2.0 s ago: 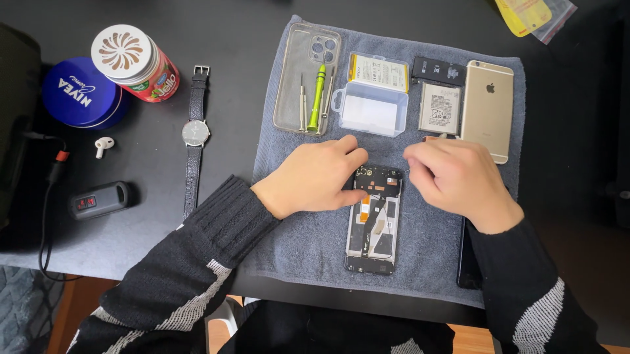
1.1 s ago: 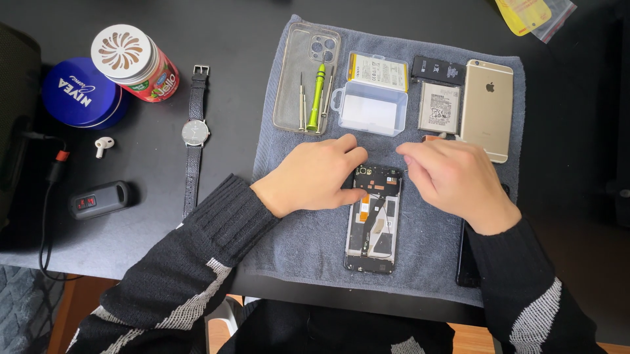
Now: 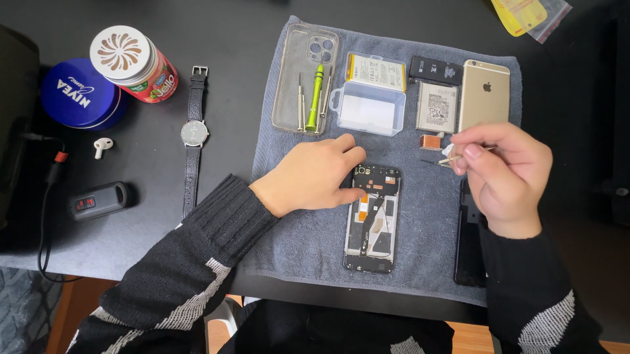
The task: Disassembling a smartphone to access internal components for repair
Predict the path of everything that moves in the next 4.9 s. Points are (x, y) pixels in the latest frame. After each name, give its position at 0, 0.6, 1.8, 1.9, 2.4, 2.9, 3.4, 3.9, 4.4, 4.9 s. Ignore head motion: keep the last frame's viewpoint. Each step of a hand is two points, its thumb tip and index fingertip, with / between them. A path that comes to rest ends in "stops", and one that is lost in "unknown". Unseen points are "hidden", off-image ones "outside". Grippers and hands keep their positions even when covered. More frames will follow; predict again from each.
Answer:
metal tweezers: (463, 155) (420, 165) (411, 168) (411, 168) (411, 168) (411, 167) (412, 167) (411, 168) (440, 160) (465, 155)
right hand: (467, 147)/(458, 139) (423, 148)/(409, 153) (417, 161)/(403, 155) (417, 162)/(402, 154) (417, 160)/(404, 158) (416, 163)/(405, 158) (416, 157)/(406, 158) (414, 159)/(405, 160) (426, 156)/(419, 153) (452, 158)/(445, 152)

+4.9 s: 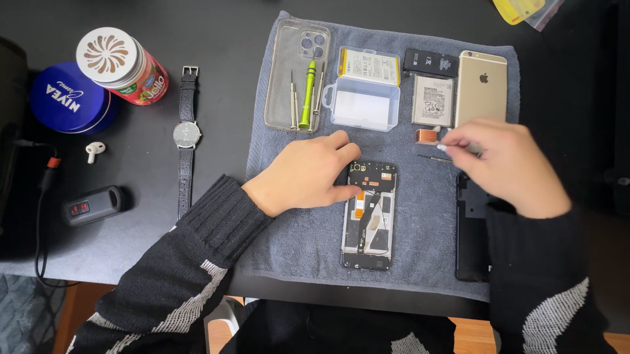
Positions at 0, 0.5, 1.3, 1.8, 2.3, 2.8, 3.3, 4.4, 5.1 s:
thin silver screwdriver with dark tip: (292, 99) (292, 99) hidden hidden (313, 131) (346, 142) (347, 144) (398, 170) (409, 190)
metal tweezers: (463, 148) (432, 149) (428, 148) (428, 147) hidden hidden hidden hidden hidden
left hand: (358, 192)/(344, 164) (288, 100)/(292, 98) (294, 101)/(283, 108) (276, 105)/(276, 105) (323, 107)/(319, 107) (343, 146)/(350, 122) (344, 152)/(351, 123) (381, 178)/(365, 173) (360, 170)/(359, 170)
right hand: (449, 152)/(442, 146) (440, 155)/(435, 155) (438, 155)/(434, 155) (438, 155)/(433, 154) (438, 155)/(433, 154) (438, 156)/(435, 155) (439, 156)/(433, 154) (407, 175)/(404, 165) (416, 194)/(421, 202)

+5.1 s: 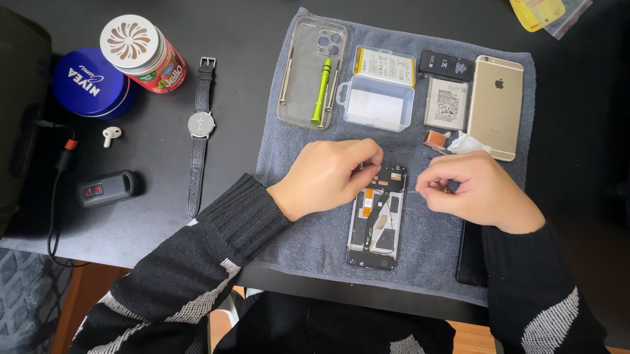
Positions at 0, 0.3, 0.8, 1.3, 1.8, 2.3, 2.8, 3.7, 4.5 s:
thin silver screwdriver with dark tip: (418, 190) (416, 186) (408, 185) (407, 187) (406, 186) (406, 186) (405, 186) (409, 187) (424, 185)
right hand: (425, 194)/(429, 203) (422, 185)/(425, 194) (409, 183)/(399, 170) (410, 182)/(399, 174) (414, 183)/(397, 174) (410, 186)/(398, 172) (412, 186)/(398, 176) (416, 188)/(400, 182) (437, 183)/(425, 185)

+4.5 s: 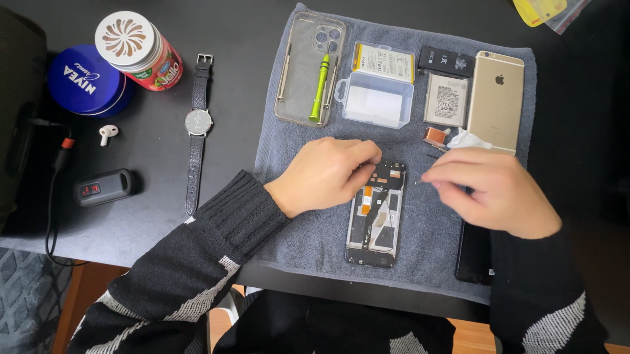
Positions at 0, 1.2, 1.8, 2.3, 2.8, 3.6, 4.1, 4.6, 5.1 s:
thin silver screwdriver with dark tip: (423, 182) (319, 53) (303, 97) (314, 95) stops
silver precision screwdriver: (283, 75) (283, 75) (283, 75) (283, 75) (293, 79) (307, 85) (415, 158) (408, 170) (410, 172)
left hand: (366, 167)/(368, 164) (293, 59)/(292, 60) (311, 60)/(306, 69) (272, 86)/(279, 86) (289, 92)/(287, 79) (293, 93)/(298, 93) (363, 132)/(349, 105) (385, 156)/(373, 133) (390, 163)/(382, 130)
right hand: (436, 180)/(424, 182) (430, 162)/(425, 150) (426, 165)/(419, 154) (428, 163)/(419, 155) (427, 164)/(420, 156) (427, 163)/(419, 155) (413, 179)/(402, 173) (414, 192)/(402, 197) (410, 195)/(402, 201)

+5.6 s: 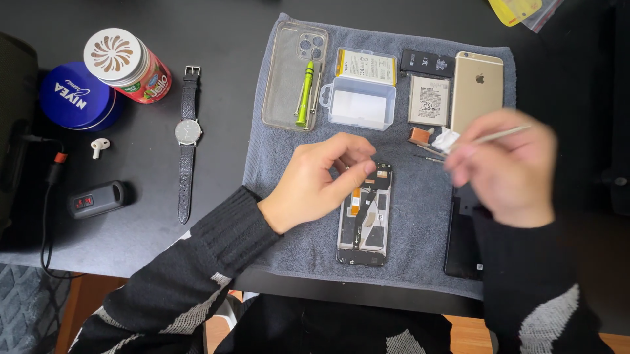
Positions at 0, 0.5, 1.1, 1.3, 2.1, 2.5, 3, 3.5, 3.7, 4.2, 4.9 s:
silver precision screwdriver: (489, 138) (427, 169) (421, 157) (412, 175) (388, 181) (386, 181) (386, 181) (387, 180) (388, 180) (397, 171) (271, 93)
left hand: (369, 166)/(371, 155) (378, 180)/(387, 170) (346, 154)/(346, 149) (348, 160)/(344, 152) (344, 165)/(343, 159) (344, 165)/(343, 159) (344, 165)/(343, 158) (344, 166)/(344, 157) (344, 167)/(344, 158) (371, 181)/(376, 171) (263, 51)/(257, 47)
right hand: (457, 148)/(462, 145) (417, 169)/(413, 169) (424, 144)/(413, 146) (418, 160)/(407, 163) (395, 167)/(381, 167) (393, 171)/(380, 170) (392, 169)/(381, 168) (395, 170)/(378, 154) (393, 170)/(376, 152) (400, 166)/(393, 158) (395, 170)/(390, 149)

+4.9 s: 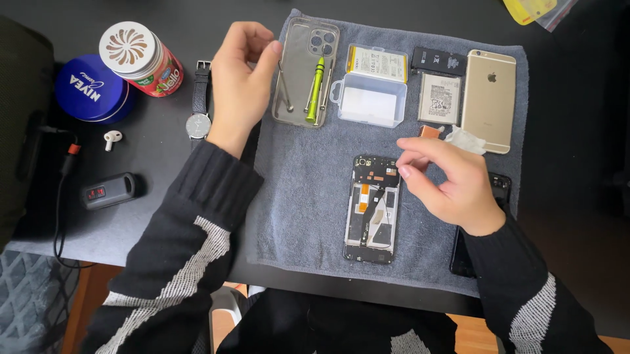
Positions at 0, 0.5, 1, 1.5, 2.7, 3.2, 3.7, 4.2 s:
silver precision screwdriver: (327, 87) (327, 87) (322, 79) (311, 85) (422, 165) (424, 163) (409, 171) (318, 92)
green screwdriver: (316, 90) (316, 90) (305, 85) (298, 72) (296, 81) stops
left hand: (276, 46)/(270, 42) (322, 101)/(326, 94) (313, 101)/(313, 91) (303, 95)/(297, 98) (381, 181)/(386, 181) (381, 177)/(390, 181) (385, 181)/(397, 169) (312, 106)/(303, 111)
right hand: (404, 167)/(400, 146) (402, 168)/(398, 147) (400, 170)/(395, 151) (398, 171)/(390, 158) (428, 170)/(422, 161) (432, 167)/(424, 158) (409, 178)/(407, 173) (479, 150)/(473, 144)

